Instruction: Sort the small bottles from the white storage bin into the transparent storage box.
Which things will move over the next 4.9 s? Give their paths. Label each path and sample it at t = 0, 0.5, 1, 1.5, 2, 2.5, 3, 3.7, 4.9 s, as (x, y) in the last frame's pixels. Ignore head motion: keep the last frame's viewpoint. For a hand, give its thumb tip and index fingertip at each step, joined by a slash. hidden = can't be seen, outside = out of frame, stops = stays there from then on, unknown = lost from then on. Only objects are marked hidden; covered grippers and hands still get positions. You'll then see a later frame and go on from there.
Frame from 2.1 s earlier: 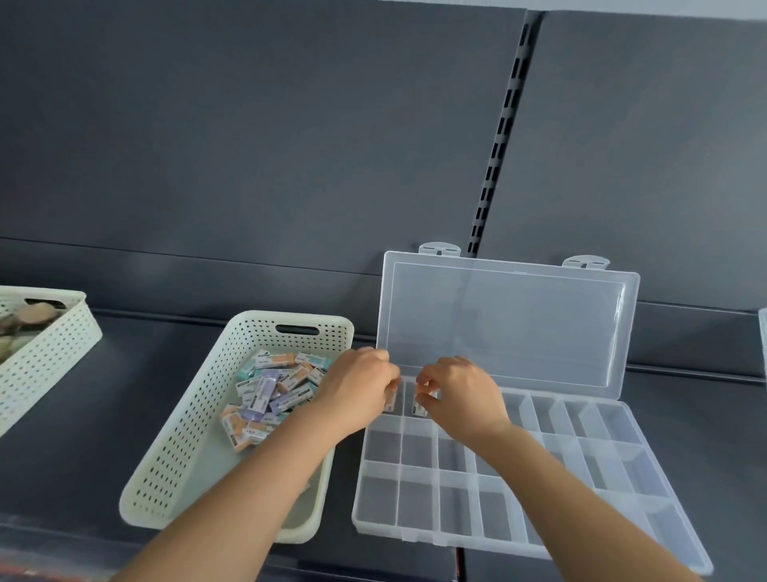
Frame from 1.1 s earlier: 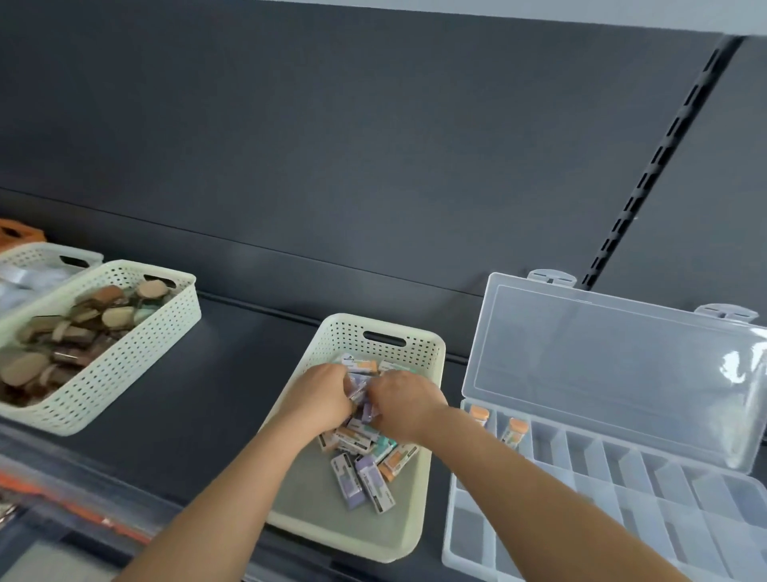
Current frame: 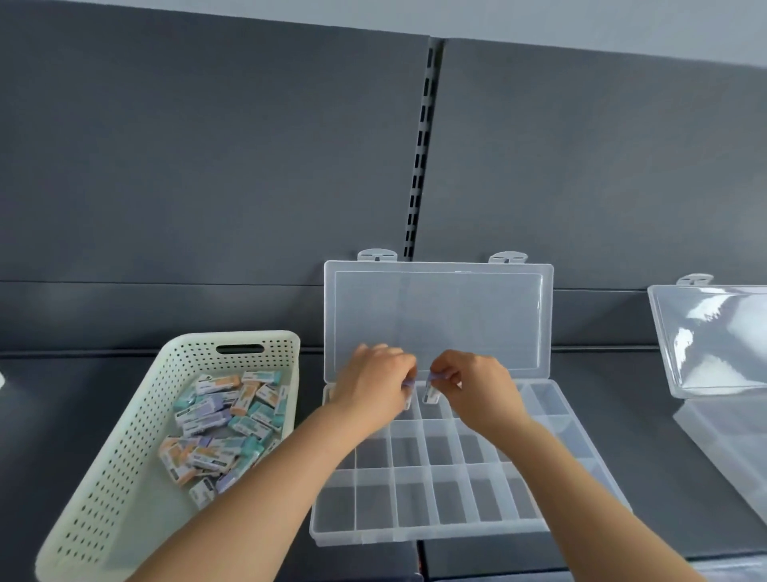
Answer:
small bottle with purple cap: (434, 388) (431, 406) stops
small bottle with orange cap: hidden hidden hidden (218, 463) (187, 448) (273, 386) (458, 379) (471, 399) (464, 402)
small bottle with teal cap: hidden hidden hidden hidden (224, 428) (318, 365) (492, 372) (492, 401) (495, 403)
left hand: (413, 370)/(415, 369) (412, 382)/(411, 382) (361, 362)/(364, 354) (215, 467)/(218, 445) (195, 461)/(191, 435) (270, 384)/(274, 361) (450, 371)/(462, 362) (463, 384)/(469, 389) (220, 481)/(228, 463)
right hand: (438, 378)/(432, 374) (433, 389)/(427, 386) (390, 379)/(387, 370) (240, 440)/(247, 425) (244, 427)/(227, 413) (325, 366)/(316, 349) (490, 364)/(482, 349) (492, 392)/(483, 385) (297, 448)/(281, 422)

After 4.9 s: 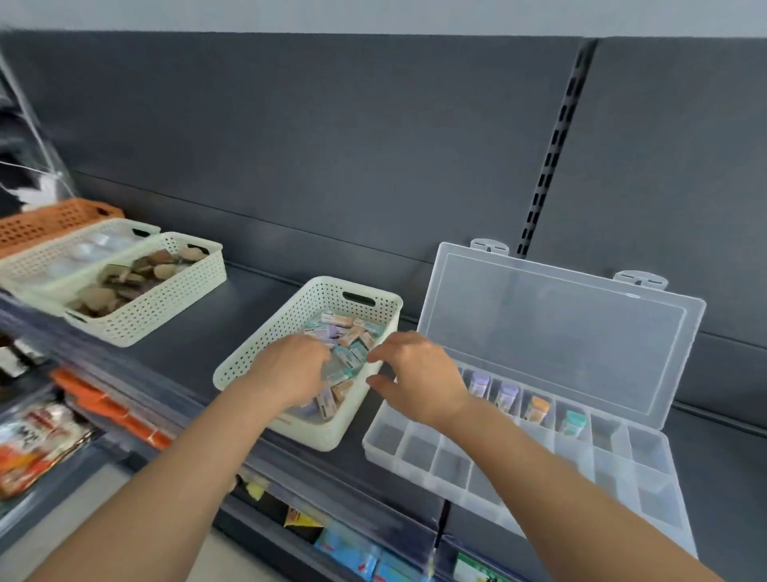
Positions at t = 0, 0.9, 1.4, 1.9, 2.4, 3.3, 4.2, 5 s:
small bottle with purple cap: hidden (311, 349) (470, 343) (620, 418) (615, 433) hidden (607, 433) (607, 433)
small bottle with purple cap: hidden (324, 347) (485, 362) (657, 432) (649, 454) stops
small bottle with orange cap: hidden hidden hidden hidden hidden hidden (312, 372) (388, 360)
small bottle with teal cap: hidden hidden hidden hidden hidden hidden (322, 381) (408, 366)
left hand: (314, 375)/(323, 368) (315, 368)/(331, 346) (462, 334)/(476, 324) (618, 399)/(627, 403) (613, 418)/(618, 424) (482, 363)/(487, 362) (301, 357)/(308, 358) (390, 346)/(389, 348)
right hand: (367, 371)/(364, 350) (330, 350)/(331, 342) (491, 359)/(492, 352) (662, 426)/(661, 419) (652, 443)/(643, 435) (537, 388)/(530, 365) (342, 379)/(340, 369) (422, 369)/(417, 356)

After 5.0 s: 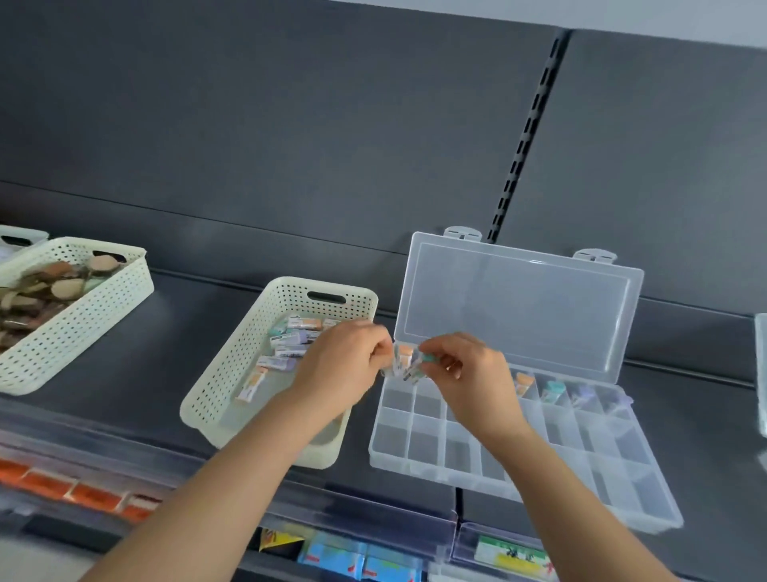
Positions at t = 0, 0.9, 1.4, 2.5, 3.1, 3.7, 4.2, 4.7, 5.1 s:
small bottle with orange cap: (387, 361) (402, 396) hidden (396, 392) stops
small bottle with teal cap: (418, 366) (436, 400) hidden (431, 404) stops
small bottle with purple cap: hidden hidden (302, 349) (362, 316) (482, 394) (471, 408) stops
small bottle with teal cap: hidden hidden (335, 350) (389, 325) (501, 403) (496, 415) stops
small bottle with teal cap: hidden hidden hidden hidden (347, 354) (347, 354) (339, 351) (332, 348) (327, 346)
left hand: (389, 347)/(388, 349) (409, 371)/(403, 372) (290, 349)/(301, 346) (364, 312)/(367, 309) (485, 381)/(487, 386) (476, 393)/(480, 390) (427, 355)/(432, 351) (277, 377)/(279, 379) (291, 363)/(289, 354)
right hand: (425, 366)/(420, 354) (425, 392)/(422, 376) (328, 344)/(327, 337) (393, 322)/(394, 315) (506, 393)/(504, 386) (493, 406)/(490, 393) (441, 375)/(442, 364) (334, 358)/(335, 346) (337, 352)/(337, 342)

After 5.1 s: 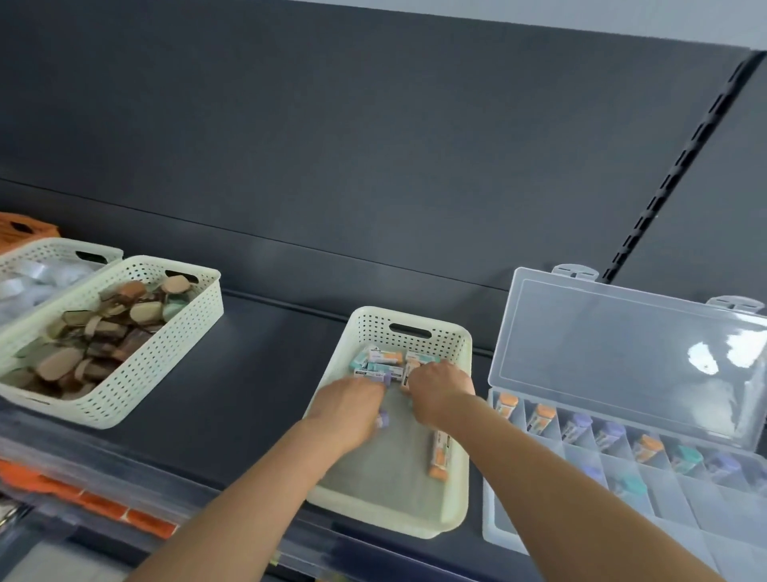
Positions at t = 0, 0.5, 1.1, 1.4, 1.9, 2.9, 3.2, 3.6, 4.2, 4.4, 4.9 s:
small bottle with purple cap: (380, 419) (446, 374) (722, 481) (713, 501) (681, 503) (672, 498) stops
small bottle with teal cap: (413, 386) (474, 376) (727, 484) (725, 508) (700, 509) (707, 510) stops
small bottle with orange cap: (344, 451) (344, 451) (344, 451) (344, 451) (344, 451) hidden hidden hidden (448, 409) (541, 414) outside
small bottle with orange cap: (440, 455) (440, 455) (440, 455) (440, 455) (440, 455) (440, 455) (440, 455) (415, 458) (503, 420) (608, 426) outside
left hand: (381, 407)/(376, 395) (450, 375)/(446, 370) (706, 466)/(704, 475) (710, 485)/(701, 487) (678, 484)/(676, 483) (392, 437)/(401, 421) (335, 434)/(347, 438) (336, 441)/(350, 437) (458, 394)/(463, 385) (550, 403)/(556, 394) outside
right hand: (426, 394)/(422, 382) (477, 369)/(477, 357) (734, 479)/(728, 466) (732, 496)/(718, 483) (704, 496)/(690, 482) (503, 438)/(489, 418) (431, 445)/(426, 417) (407, 472)/(416, 436) (481, 397)/(498, 400) (582, 417)/(599, 419) outside

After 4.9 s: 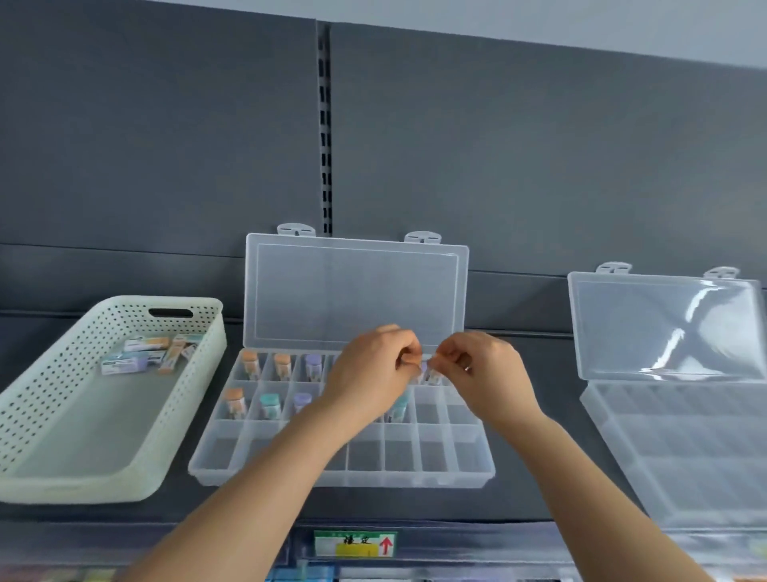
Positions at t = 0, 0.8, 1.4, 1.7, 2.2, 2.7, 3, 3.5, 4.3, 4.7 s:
small bottle with orange cap: (410, 365) (439, 406) (433, 405) stops
small bottle with orange cap: (435, 370) (461, 411) (459, 404) stops
small bottle with purple cap: (123, 365) (123, 365) (123, 365) (123, 365) (132, 365) (141, 365) (142, 371) (120, 347) (225, 435) (224, 448)
small bottle with teal cap: hidden hidden hidden hidden hidden (153, 355) (154, 358) (161, 309) (259, 442) (258, 449)
left hand: (414, 363)/(415, 361) (440, 392)/(442, 390) (417, 377)/(416, 364) (305, 370)/(313, 363) (99, 385)/(123, 370) (96, 363)/(122, 360) (121, 364)/(129, 362) (109, 340)/(124, 332) (216, 429)/(220, 435) (223, 428)/(229, 432)
right hand: (432, 359)/(441, 362) (455, 398)/(460, 400) (439, 384)/(440, 374) (375, 370)/(365, 354) (192, 364)/(188, 350) (151, 362)/(165, 352) (154, 357)/(157, 347) (160, 310)/(164, 318) (255, 435)/(256, 425) (256, 436)/(255, 427)

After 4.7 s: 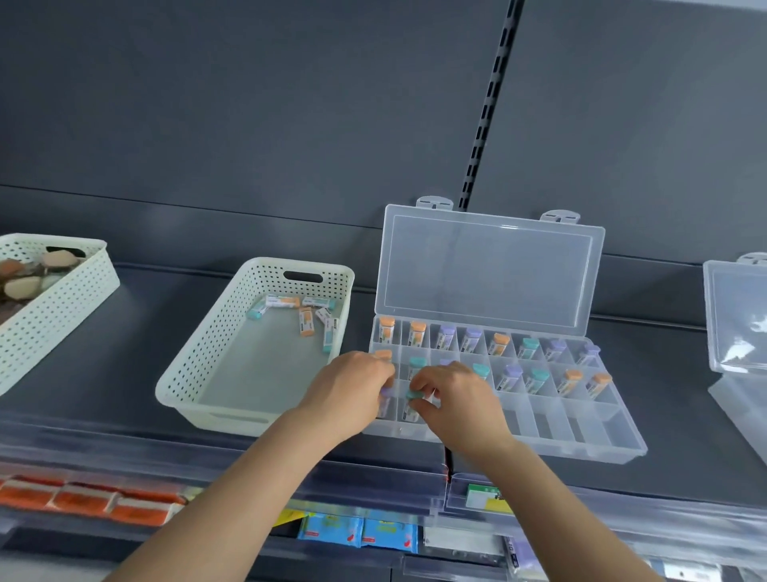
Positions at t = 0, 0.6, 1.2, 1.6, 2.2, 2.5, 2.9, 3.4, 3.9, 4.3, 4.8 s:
small bottle with orange cap: (283, 301) (283, 301) (292, 302) (291, 298) (289, 291) (324, 303) (434, 364) (462, 409) (459, 411) (453, 415) (453, 415)
small bottle with orange cap: (325, 317) (325, 317) hidden hidden (307, 293) (358, 313) (467, 368) (490, 411) (484, 415) (485, 421) hidden
left hand: (384, 384)/(388, 388) (378, 366)/(375, 366) (261, 315)/(272, 314) (274, 304)/(285, 303) (282, 292)/(291, 280) (324, 301)/(328, 293) (439, 364)/(446, 352) (459, 390)/(465, 394) (453, 395)/(463, 397) (463, 383)/(457, 362) (281, 340)/(294, 335)
right hand: (412, 394)/(409, 386) (389, 376)/(392, 367) (306, 320)/(308, 313) (326, 319)/(316, 304) (299, 294)/(297, 295) (358, 319)/(359, 314) (469, 367)/(470, 355) (484, 401)/(480, 396) (479, 406)/(476, 398) (465, 389)/(464, 362) (353, 336)/(346, 316)

